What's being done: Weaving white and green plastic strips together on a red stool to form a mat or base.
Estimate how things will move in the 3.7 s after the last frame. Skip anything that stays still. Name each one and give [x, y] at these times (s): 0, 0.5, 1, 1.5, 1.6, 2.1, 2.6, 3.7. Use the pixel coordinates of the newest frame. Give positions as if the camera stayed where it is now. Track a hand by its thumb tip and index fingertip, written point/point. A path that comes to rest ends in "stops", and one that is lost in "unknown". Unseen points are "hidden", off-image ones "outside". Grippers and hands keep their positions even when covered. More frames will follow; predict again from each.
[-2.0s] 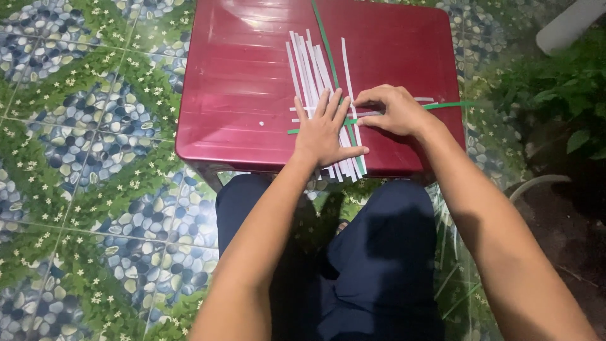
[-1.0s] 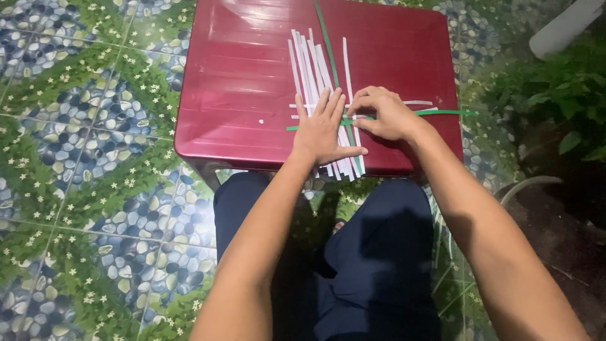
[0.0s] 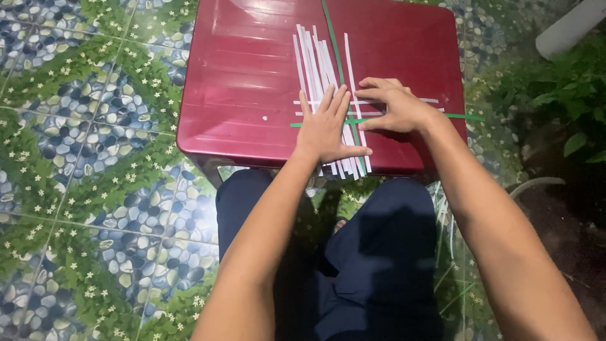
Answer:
left hand: [372, 152]/[350, 94] [371, 151]/[352, 95] [373, 149]/[356, 91] [355, 148]/[357, 107] [317, 162]/[323, 136] [358, 147]/[364, 116] [376, 138]/[368, 107] [374, 138]/[373, 110]
right hand: [361, 132]/[354, 95] [358, 132]/[355, 95] [446, 124]/[464, 95] [445, 281]/[443, 279] [433, 284]/[434, 278] [423, 158]/[425, 141] [373, 180]/[374, 158] [370, 178]/[369, 156]

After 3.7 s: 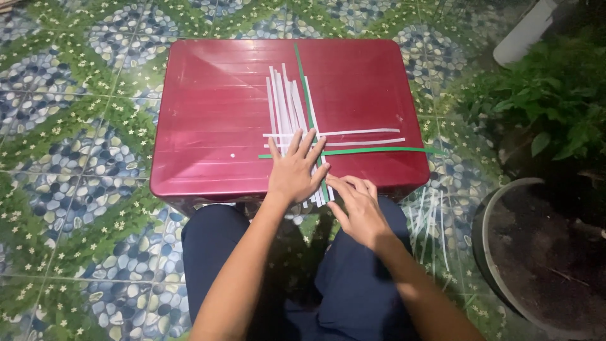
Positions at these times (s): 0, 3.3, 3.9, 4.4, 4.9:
green plastic strip: hidden hidden hidden [466, 240] [426, 208]

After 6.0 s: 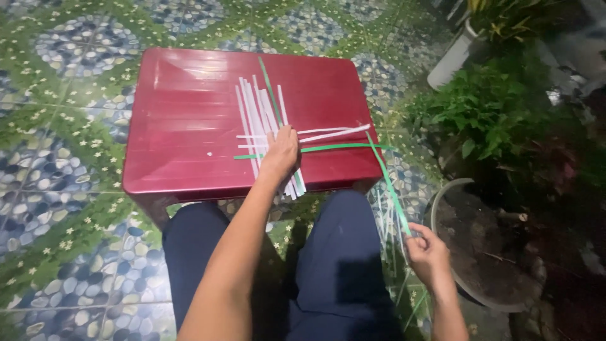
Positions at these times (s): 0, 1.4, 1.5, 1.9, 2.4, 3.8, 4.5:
green plastic strip: [391, 189] [297, 157] [297, 158] [293, 153] [293, 151] [288, 143] [288, 143]
left hand: [286, 143]/[290, 144] [295, 141]/[287, 126] [294, 140]/[287, 127] stops
right hand: [408, 237]/[403, 228] [298, 169]/[301, 163] [300, 175]/[300, 165] [300, 173]/[298, 162] [303, 183]/[300, 172] [307, 168]/[303, 160] [389, 194]/[389, 185]

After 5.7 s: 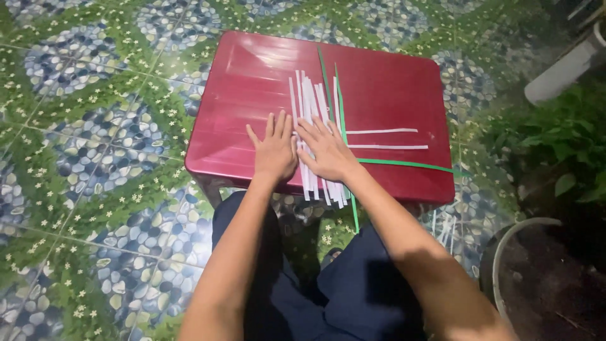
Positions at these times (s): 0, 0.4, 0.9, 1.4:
right hand: [298, 153]/[292, 126] [298, 156]/[291, 130] [301, 156]/[294, 129] [325, 146]/[326, 121]

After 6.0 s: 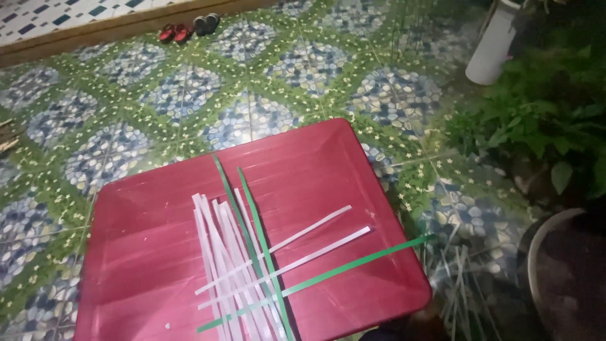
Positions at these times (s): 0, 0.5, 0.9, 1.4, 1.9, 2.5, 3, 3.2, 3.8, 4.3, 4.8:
curved white plastic strip: hidden hidden hidden hidden outside outside [317, 241] [286, 219] outside stops
white plastic strip: hidden hidden hidden hidden outside [438, 275] [352, 161] [325, 159] [277, 205] [343, 315] [334, 316]

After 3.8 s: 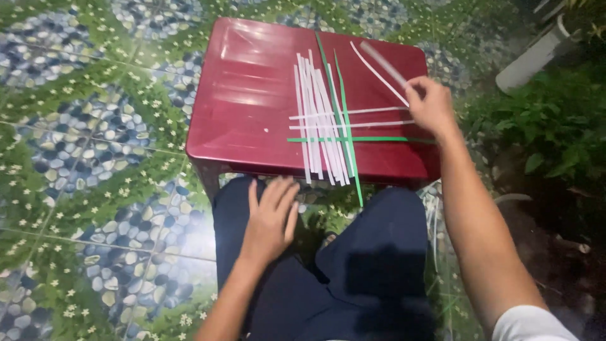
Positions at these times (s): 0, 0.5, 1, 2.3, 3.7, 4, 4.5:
white plastic strip: [392, 72] [411, 151] [402, 153] [360, 134] [385, 134] [387, 131] [388, 128]
left hand: [297, 205]/[298, 186] [354, 122]/[354, 92] [342, 134]/[343, 117] stops
right hand: [410, 90]/[407, 86] [423, 179]/[422, 166] [414, 174]/[413, 164] [365, 150]/[367, 138] [427, 163]/[430, 153] [433, 159]/[436, 148] [443, 152]/[443, 145]

